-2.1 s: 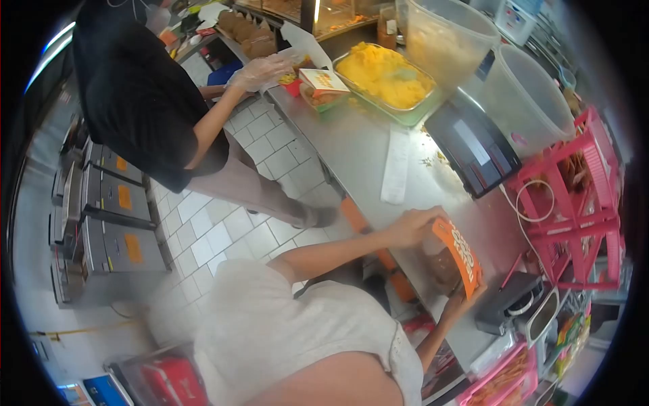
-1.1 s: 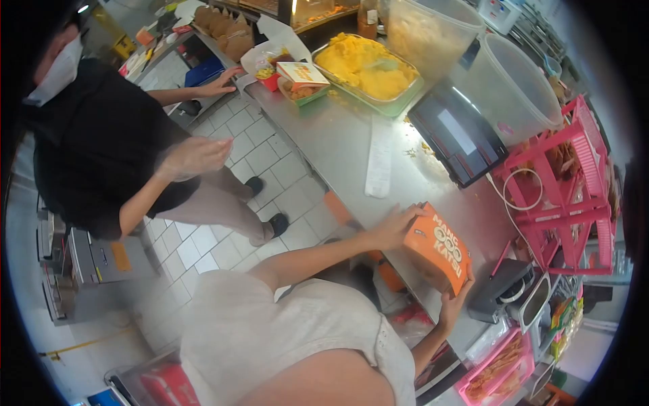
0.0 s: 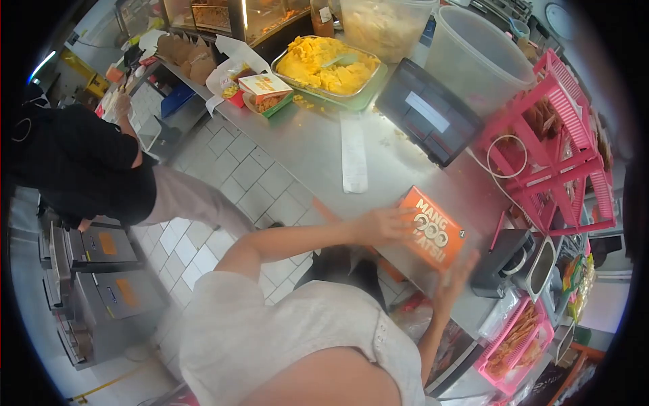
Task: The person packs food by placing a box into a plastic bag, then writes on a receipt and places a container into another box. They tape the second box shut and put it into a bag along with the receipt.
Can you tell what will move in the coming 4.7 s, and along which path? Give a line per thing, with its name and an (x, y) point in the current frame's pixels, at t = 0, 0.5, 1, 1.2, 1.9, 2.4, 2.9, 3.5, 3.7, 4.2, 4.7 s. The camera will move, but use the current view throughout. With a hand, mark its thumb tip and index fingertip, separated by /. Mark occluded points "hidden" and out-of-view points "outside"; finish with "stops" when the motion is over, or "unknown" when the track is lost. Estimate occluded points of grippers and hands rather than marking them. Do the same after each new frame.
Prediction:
orange Mang Katsu box: (430, 229) (458, 236) (461, 241) (442, 236) (430, 241) (438, 242) (444, 241) (447, 242) (445, 241) (449, 241) (462, 238)
left hand: (401, 245)/(417, 240) (431, 252)/(443, 249) (435, 257)/(446, 249) (420, 263)/(436, 248) (419, 255)/(427, 245) (426, 254)/(432, 247) (431, 256)/(437, 253) (434, 256)/(438, 253) (432, 255)/(437, 252) (435, 254)/(440, 250) (442, 258)/(457, 242)
right hand: (449, 266)/(461, 250) (518, 282)/(514, 289) (580, 245)/(580, 243) (580, 220)/(580, 219) (585, 223)/(584, 223) (577, 215)/(576, 215) (574, 216)/(577, 220) (577, 206)/(576, 205) (570, 208)/(570, 208) (570, 211)/(571, 212) (572, 213)/(574, 213)

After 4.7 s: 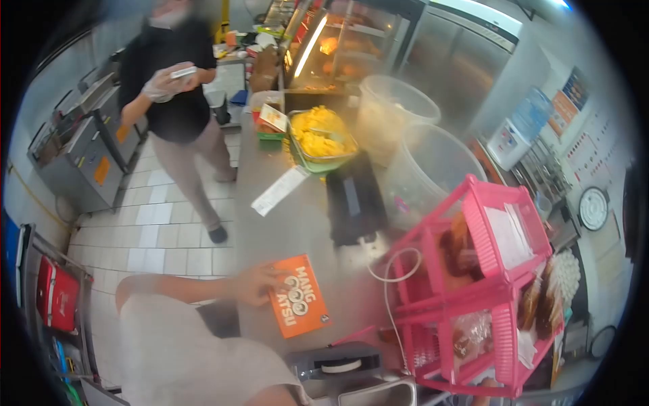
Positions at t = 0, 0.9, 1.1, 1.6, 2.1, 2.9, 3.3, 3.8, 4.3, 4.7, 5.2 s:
orange Mang Katsu box: (297, 295) (304, 301) (308, 306) (300, 282) (288, 288) (301, 320) (306, 327) (306, 329) (306, 327) (306, 330) (299, 321)
left hand: (268, 295)/(289, 293) (273, 302)/(283, 297) (272, 298)/(282, 292) (253, 264)/(277, 261) (254, 268)/(266, 264) (266, 308)/(270, 303) (269, 320)/(273, 315) (268, 318)/(271, 314) (268, 318)/(276, 316) (267, 313)/(274, 316) (257, 298)/(269, 297)
right hand: (478, 384)/(482, 386) (547, 371)/(552, 370) (288, 197)/(286, 189) (251, 152)/(258, 146) (265, 186)/(274, 183) (322, 381)/(313, 378) (293, 387)/(294, 380) (299, 393)/(302, 394) (272, 324)/(282, 326) (279, 334)/(290, 346) (272, 339)/(275, 366)

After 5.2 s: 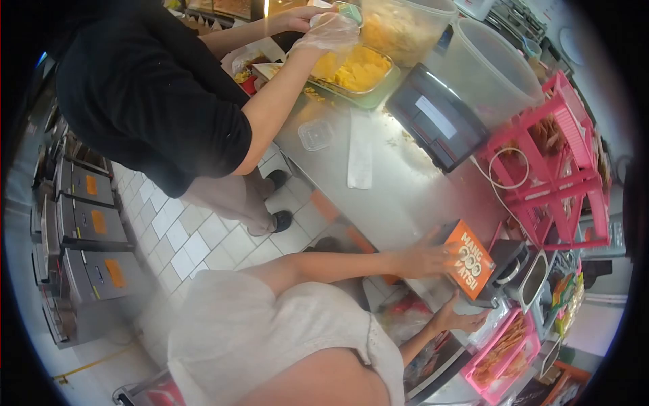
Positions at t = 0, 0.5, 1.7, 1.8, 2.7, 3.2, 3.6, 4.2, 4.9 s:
small cream and green food box: (270, 73) (273, 75) (409, 213) (408, 213) (398, 222) (403, 218) (398, 214) (402, 212) (412, 221)
left hand: (441, 272)/(451, 264) (266, 172)/(249, 166) (391, 232)/(393, 188) (387, 223)/(391, 186) (360, 232)/(391, 208) (391, 243)/(409, 219) (394, 245)/(407, 214) (394, 241)/(404, 216) (388, 244)/(406, 196)
right hand: (468, 292)/(493, 309) (277, 103)/(289, 90) (407, 232)/(436, 211) (408, 233)/(432, 213) (390, 252)/(414, 229) (406, 232)/(413, 228) (387, 244)/(403, 225) (388, 238)/(407, 222) (497, 289)/(495, 293)

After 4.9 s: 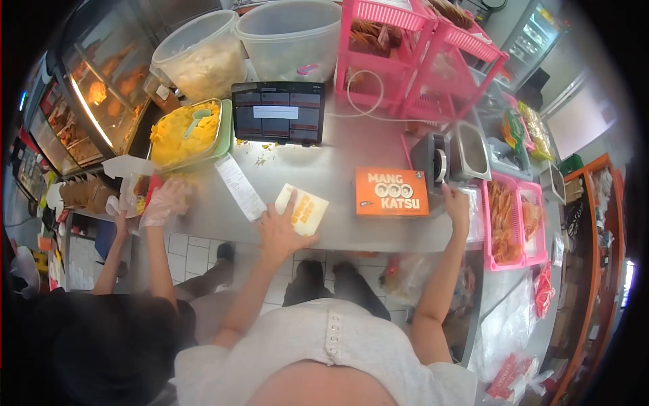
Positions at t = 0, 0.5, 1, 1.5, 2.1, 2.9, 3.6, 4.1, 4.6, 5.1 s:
small cream and green food box: (301, 211) (409, 185) (407, 184) (403, 172) (378, 183) (394, 183) stops
clear plastic bag: hidden hidden hidden hidden hidden (509, 328) (509, 328) (509, 331) (508, 340) (515, 366)
left hand: (313, 239)/(293, 194) (404, 218)/(409, 169) (407, 214)/(413, 166) (401, 195)/(396, 153) (372, 186)/(392, 172) (405, 215)/(414, 201) (493, 322)/(501, 319) (482, 328)/(488, 324) (494, 348)/(508, 341) (511, 341)/(508, 330)
right hand: (445, 187)/(447, 191) (456, 187)/(450, 200) (450, 206)/(450, 214) (421, 188)/(418, 194) (407, 211)/(407, 225) (508, 327)/(515, 327) (520, 333)/(530, 331) (501, 330)/(506, 327) (514, 349)/(511, 346) (516, 383)/(514, 376)

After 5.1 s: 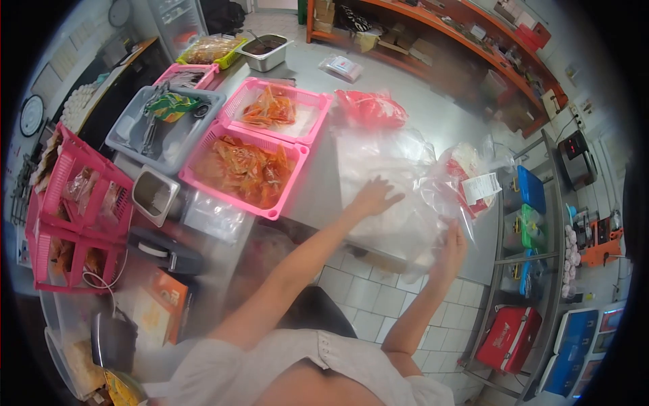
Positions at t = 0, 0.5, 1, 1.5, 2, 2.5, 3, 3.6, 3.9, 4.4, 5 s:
clear plastic bag: (431, 218) (231, 373) outside outside outside outside outside outside outside (165, 403) outside
left hand: (401, 196)/(389, 187) (201, 374)/(204, 355) outside outside outside outside outside outside outside outside outside
right hand: (459, 225)/(447, 223) (209, 343)/(207, 336) outside outside outside outside outside outside (137, 378)/(128, 373) (159, 378)/(161, 377) (122, 382)/(112, 384)

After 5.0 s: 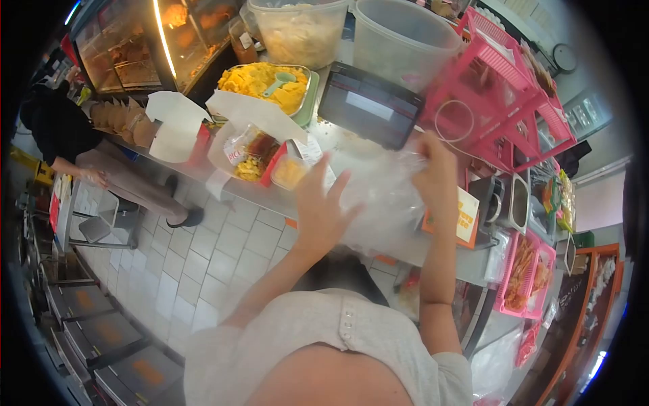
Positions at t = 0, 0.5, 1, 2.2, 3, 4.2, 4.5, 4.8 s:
orange Mang Katsu box: (456, 233) (456, 233) (456, 233) (406, 276) (409, 225) (434, 242) stops
small cream and green food box: (463, 214) (463, 214) (454, 212) (469, 181) (469, 181) (505, 168) (398, 225) (420, 224)
clear plastic bag: (377, 198) (370, 205) (371, 180) (442, 215) (404, 206) (430, 217) (430, 217) (417, 217)
left hand: (356, 197)/(342, 167) (301, 198)/(307, 177) (327, 224)/(314, 181) (378, 249)/(371, 193) (353, 196)/(374, 152) (382, 233)/(379, 159) (368, 228)/(380, 157) (335, 198)/(352, 159)
right hand: (420, 168)/(424, 151) (418, 205)/(419, 180) (450, 236)/(450, 173) (419, 287)/(417, 248) (411, 231)/(400, 204) (499, 198)/(511, 145) (409, 257)/(403, 214) (437, 250)/(421, 213)

